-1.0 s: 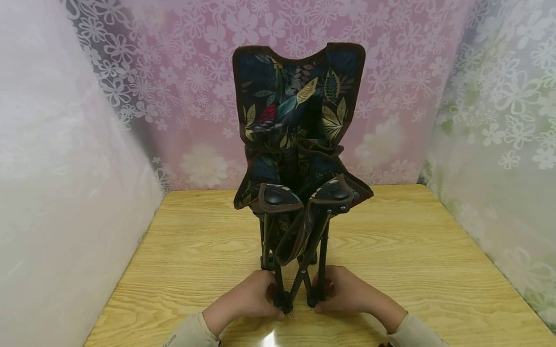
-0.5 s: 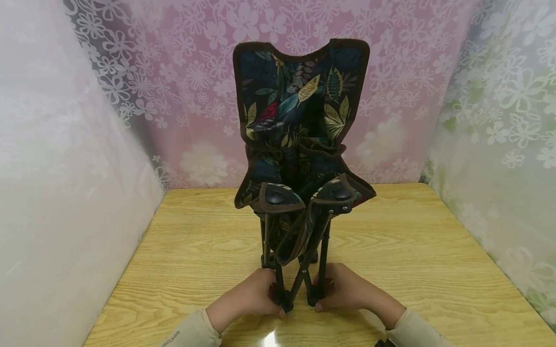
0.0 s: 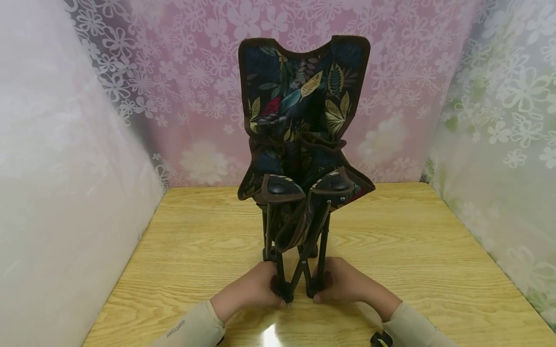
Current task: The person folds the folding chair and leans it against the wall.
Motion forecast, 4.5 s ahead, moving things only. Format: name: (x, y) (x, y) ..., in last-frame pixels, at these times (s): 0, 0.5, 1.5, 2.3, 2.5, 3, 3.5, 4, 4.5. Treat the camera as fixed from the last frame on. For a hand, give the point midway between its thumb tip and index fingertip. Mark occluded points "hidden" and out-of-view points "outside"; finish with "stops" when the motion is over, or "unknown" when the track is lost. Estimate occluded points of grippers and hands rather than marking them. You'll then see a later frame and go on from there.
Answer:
leaf-patterned folding chair: (302, 169) (301, 164) (300, 156) (298, 149) (299, 148) (299, 144) (297, 141) (298, 138) (299, 135)
left hand: (288, 298) (289, 291) (290, 280) (290, 268) (291, 267) (290, 259) (291, 251) (291, 246) (289, 236)
right hand: (318, 289) (318, 282) (317, 273) (316, 262) (315, 262) (314, 255) (313, 249) (313, 245) (312, 241)

